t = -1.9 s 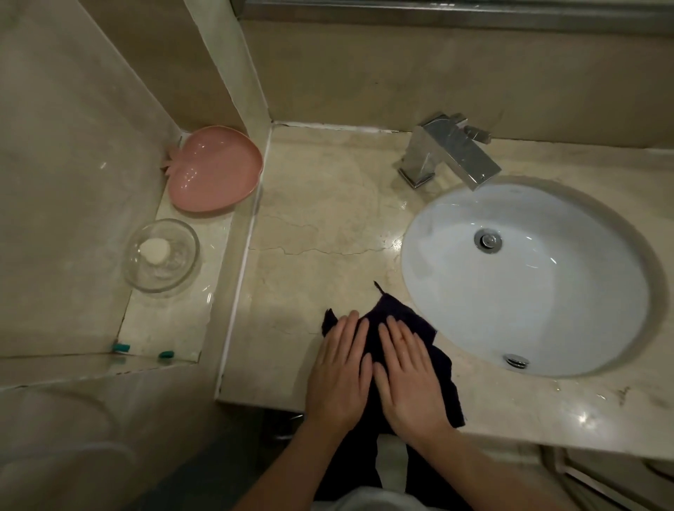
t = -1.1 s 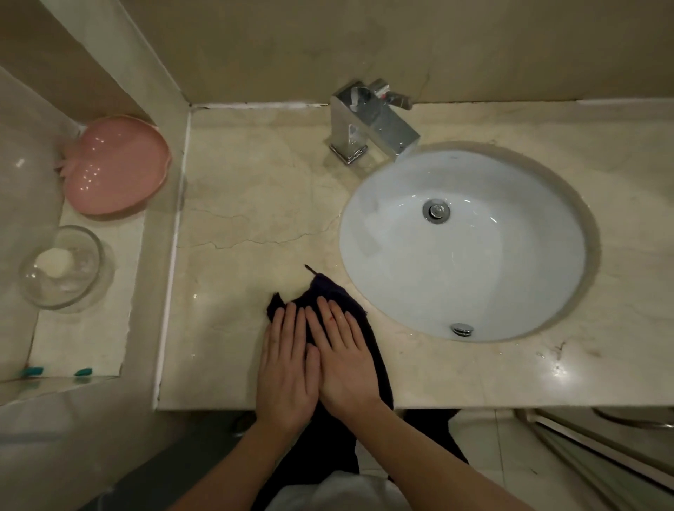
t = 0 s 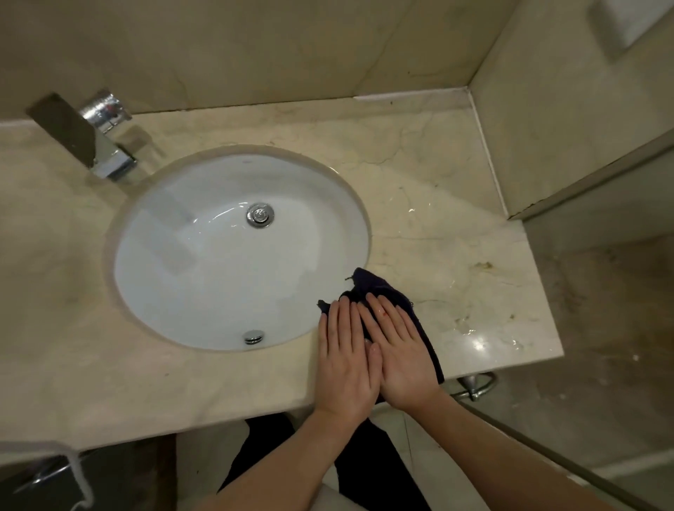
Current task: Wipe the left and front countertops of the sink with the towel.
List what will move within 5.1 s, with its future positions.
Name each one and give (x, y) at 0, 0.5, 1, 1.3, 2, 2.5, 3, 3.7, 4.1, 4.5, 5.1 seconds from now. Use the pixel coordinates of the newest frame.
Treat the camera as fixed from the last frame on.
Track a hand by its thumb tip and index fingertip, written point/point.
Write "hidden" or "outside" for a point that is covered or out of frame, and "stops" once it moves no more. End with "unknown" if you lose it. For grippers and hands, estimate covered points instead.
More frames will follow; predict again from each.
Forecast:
dark navy towel: (379, 329) (408, 307) (421, 267) (419, 273) (449, 319) (482, 311) (429, 288) (449, 320) (483, 294) (513, 327) (469, 272)
left hand: (367, 336)/(350, 304) (399, 292)/(383, 259) (406, 247)/(389, 223) (403, 253)/(392, 224) (426, 293)/(420, 259) (383, 299)/(370, 266) (376, 299)/(370, 268) (375, 299)/(370, 266) (374, 300)/(370, 268) stops
right hand: (368, 340)/(364, 303) (393, 299)/(397, 262) (404, 258)/(407, 223) (404, 261)/(407, 224) (441, 303)/(438, 282) (467, 290)/(477, 260) (415, 268)/(421, 236) (431, 311)/(430, 276) (469, 277)/(466, 249) (511, 310)/(524, 292) (445, 250)/(450, 239)

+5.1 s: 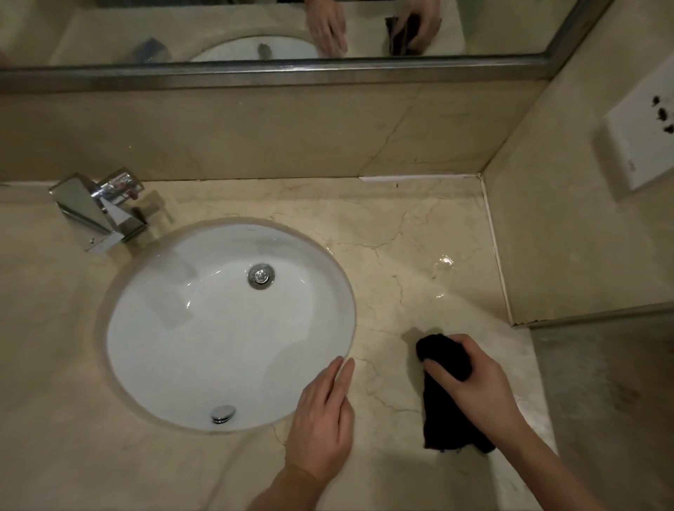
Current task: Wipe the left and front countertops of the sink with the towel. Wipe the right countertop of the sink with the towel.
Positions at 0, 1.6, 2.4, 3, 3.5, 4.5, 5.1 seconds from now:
dark navy towel: (451, 392) (313, 501) outside (47, 463) (302, 468) (438, 348) (478, 406)
left hand: (342, 402)/(351, 363) (300, 422)/(344, 405) (15, 440)/(35, 448) (54, 434)/(74, 430) (265, 451)/(275, 457) (329, 364)/(339, 355) (339, 345)/(351, 348)
right hand: (427, 360)/(435, 348) (278, 457)/(274, 425) outside/(2, 419) (125, 440)/(120, 412) (302, 460)/(314, 423) (423, 356)/(425, 329) (456, 421)/(466, 388)

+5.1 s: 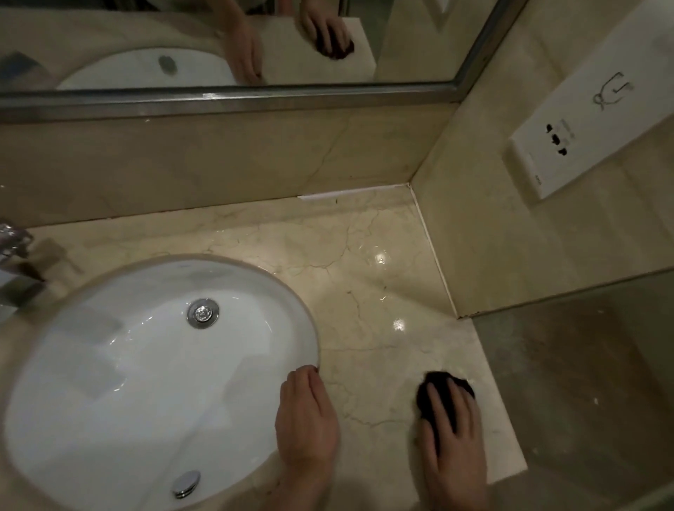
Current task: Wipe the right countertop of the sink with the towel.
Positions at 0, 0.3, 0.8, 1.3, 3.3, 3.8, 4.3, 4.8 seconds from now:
dark navy towel: (444, 400) (398, 302) (397, 274) (356, 205) (273, 240) (130, 244) (137, 240) (17, 373)
left hand: (309, 376)/(319, 374) (314, 379)/(321, 372) (301, 363)/(317, 372) (307, 363)/(325, 377) outside outside outside outside
right hand: (429, 420)/(431, 386) (391, 314)/(388, 288) (386, 285)/(389, 261) (343, 213)/(352, 199) (262, 229)/(280, 227) (121, 250)/(137, 239) (132, 245)/(144, 234) outside/(1, 356)

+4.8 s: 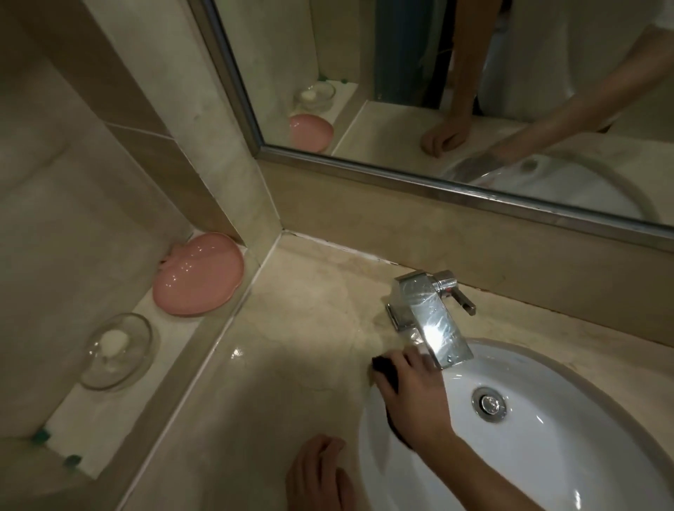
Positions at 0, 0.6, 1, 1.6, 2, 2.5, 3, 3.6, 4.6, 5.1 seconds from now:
dark navy towel: (392, 388) (310, 416) (347, 349) (364, 343) (284, 368) (292, 285) (368, 339) (320, 362) (276, 493) outside
left hand: (339, 467)/(345, 438) (257, 416)/(266, 399) (262, 416)/(270, 402) (263, 415)/(271, 401) (261, 415)/(268, 399) (272, 419)/(275, 400) (238, 448)/(243, 443) (214, 468)/(224, 463) outside/(200, 485) outside/(195, 493)
right hand: (379, 372)/(382, 365) (302, 412)/(313, 396) (342, 338)/(358, 335) (363, 334)/(375, 327) (277, 364)/(286, 354) (288, 282)/(298, 275) (367, 335)/(380, 327) (318, 355)/(331, 345) (272, 490)/(288, 476) outside

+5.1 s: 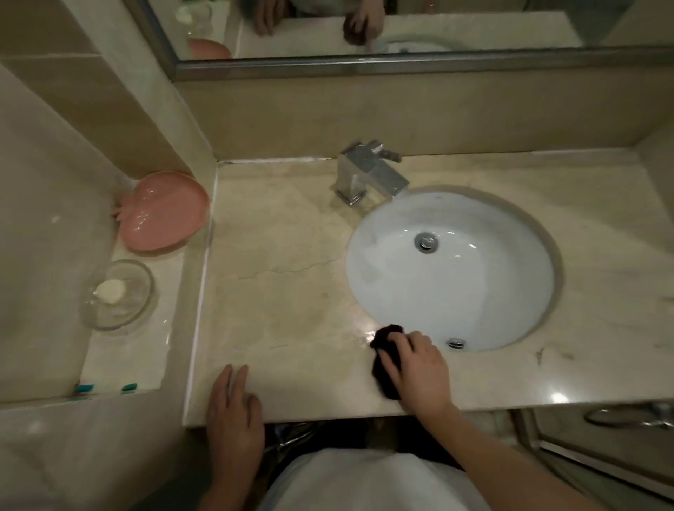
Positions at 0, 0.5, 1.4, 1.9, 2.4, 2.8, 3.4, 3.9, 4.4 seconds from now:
dark navy towel: (389, 356) (404, 380) (571, 333) (604, 337) (668, 294) (649, 347) outside outside (637, 367)
left hand: (249, 398)/(245, 376) (386, 375)/(391, 350) (520, 343)/(522, 326) (538, 315)/(547, 314) (537, 314)/(548, 320) (539, 314)/(552, 323) (535, 314)/(545, 323) stops
right hand: (385, 350)/(394, 341) (401, 378)/(407, 362) (564, 329)/(573, 318) (605, 332)/(605, 325) (668, 288)/outside (646, 348)/(662, 337) outside outside (628, 369)/(644, 355)

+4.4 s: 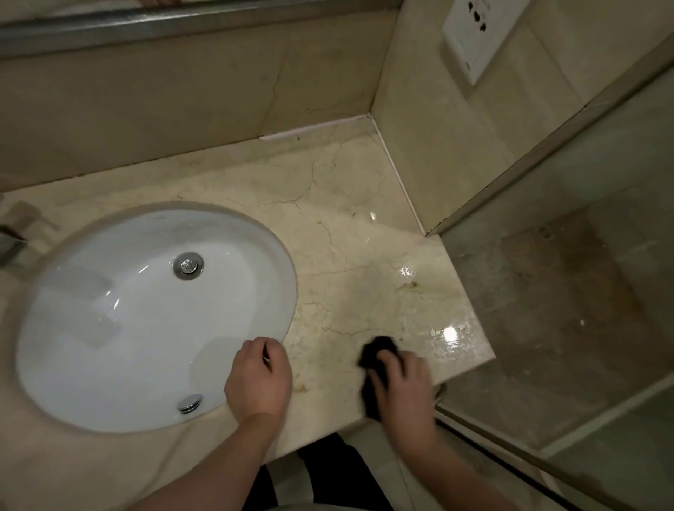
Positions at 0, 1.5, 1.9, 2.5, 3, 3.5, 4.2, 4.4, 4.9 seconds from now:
dark navy towel: (379, 371) (260, 199) (331, 173) (333, 138) (355, 149) (366, 185) (275, 177) (260, 177) (197, 178)
left hand: (265, 347)/(276, 360) (284, 284)/(295, 297) (286, 284)/(298, 295) (286, 284)/(297, 296) (285, 284)/(297, 297) (284, 282)/(297, 294) (102, 339)/(111, 325) (15, 372)/outside (8, 383)/outside
right hand: (374, 374)/(383, 357) (258, 194)/(264, 182) (327, 166)/(335, 157) (330, 132)/(344, 126) (354, 140)/(364, 134) (363, 177)/(370, 170) (276, 169)/(287, 167) (258, 168)/(270, 164) (187, 169)/(207, 163)

